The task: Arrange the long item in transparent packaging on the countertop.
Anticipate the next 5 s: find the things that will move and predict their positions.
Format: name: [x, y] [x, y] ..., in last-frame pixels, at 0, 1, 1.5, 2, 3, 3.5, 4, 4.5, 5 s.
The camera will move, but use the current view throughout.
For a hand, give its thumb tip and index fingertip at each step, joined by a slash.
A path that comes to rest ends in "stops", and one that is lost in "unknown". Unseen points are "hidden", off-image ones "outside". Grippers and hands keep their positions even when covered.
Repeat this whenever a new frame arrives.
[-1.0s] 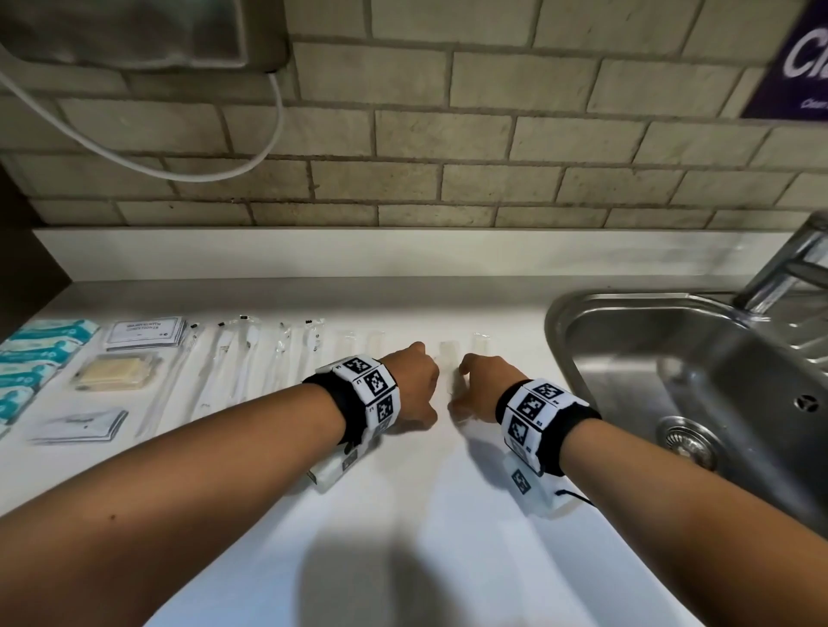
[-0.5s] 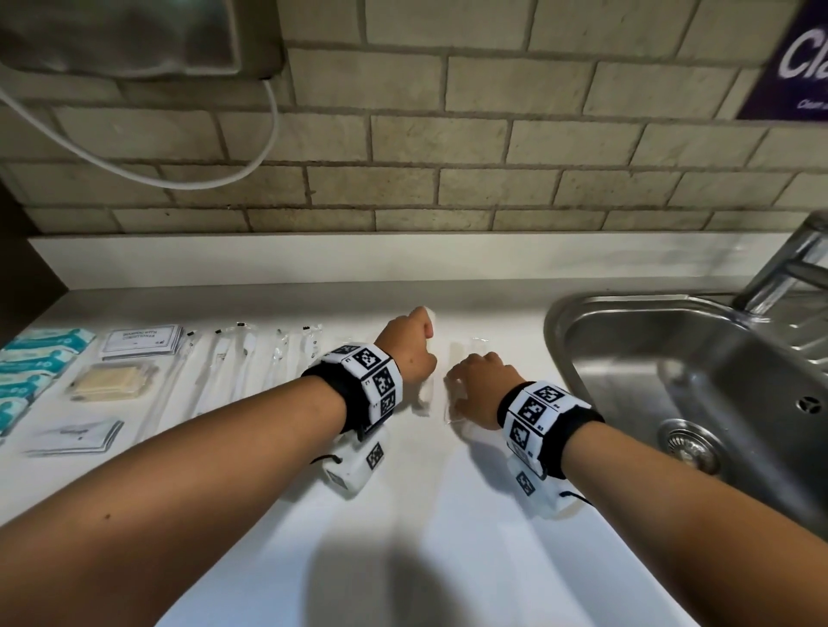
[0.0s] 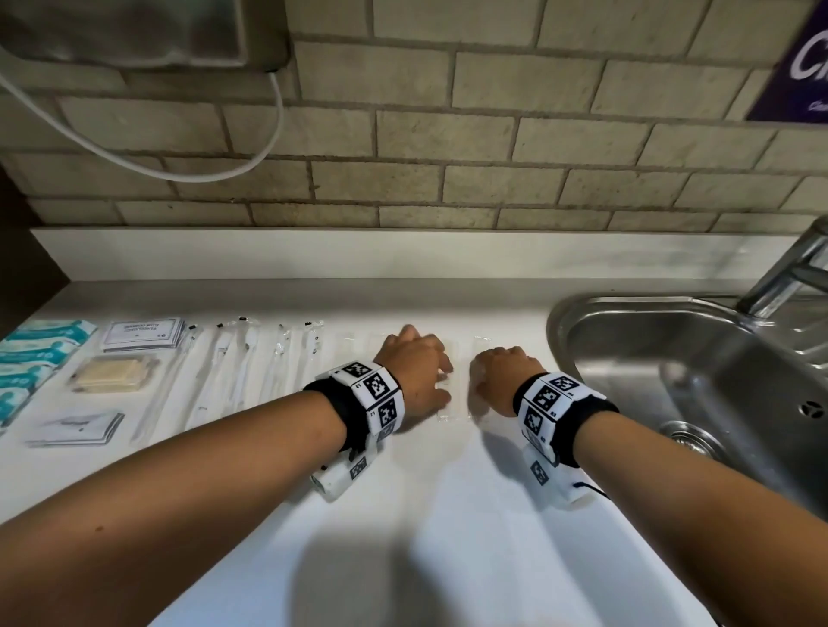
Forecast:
left hand: [453, 393]/[450, 371] [450, 377]/[434, 366] [431, 410]/[406, 395] [402, 370]/[398, 347] [352, 413]/[332, 399] [354, 417]/[326, 405] [392, 412]/[373, 401] stops
right hand: [481, 391]/[481, 372] [465, 383]/[457, 350] [458, 402]/[455, 384] [429, 388]/[425, 361] [386, 419]/[387, 396] [386, 416]/[384, 391] [413, 400]/[418, 383] [417, 400]/[423, 384] [426, 394]/[427, 380]

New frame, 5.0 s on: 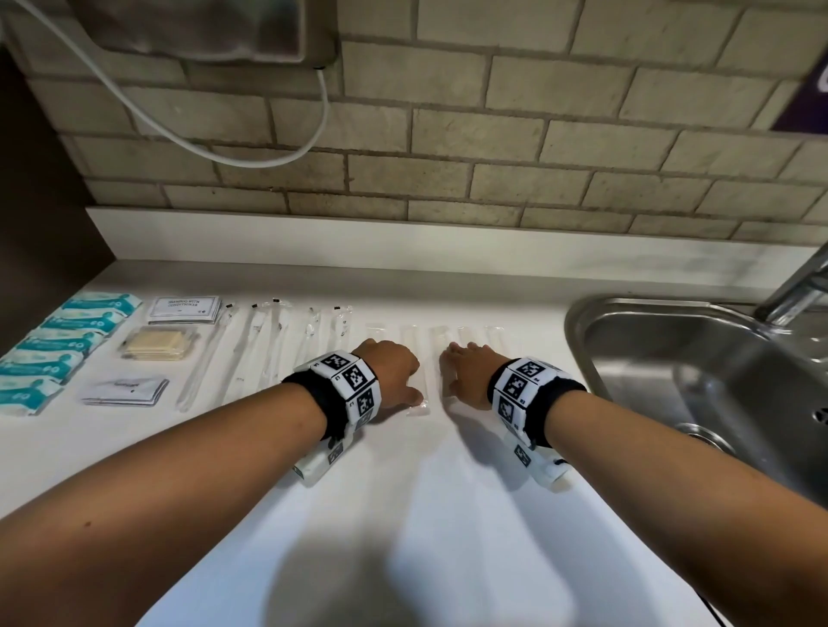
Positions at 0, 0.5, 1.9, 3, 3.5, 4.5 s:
left hand: [420, 395]/[399, 384] [453, 393]/[441, 382] [308, 384]/[314, 340] [288, 369]/[291, 332] [268, 396]/[279, 349] [235, 381]/[247, 355]
right hand: [449, 377]/[449, 366] [468, 391]/[476, 373] [324, 378]/[331, 342] [307, 374]/[316, 331] [292, 397]/[303, 352] [265, 386]/[268, 355]

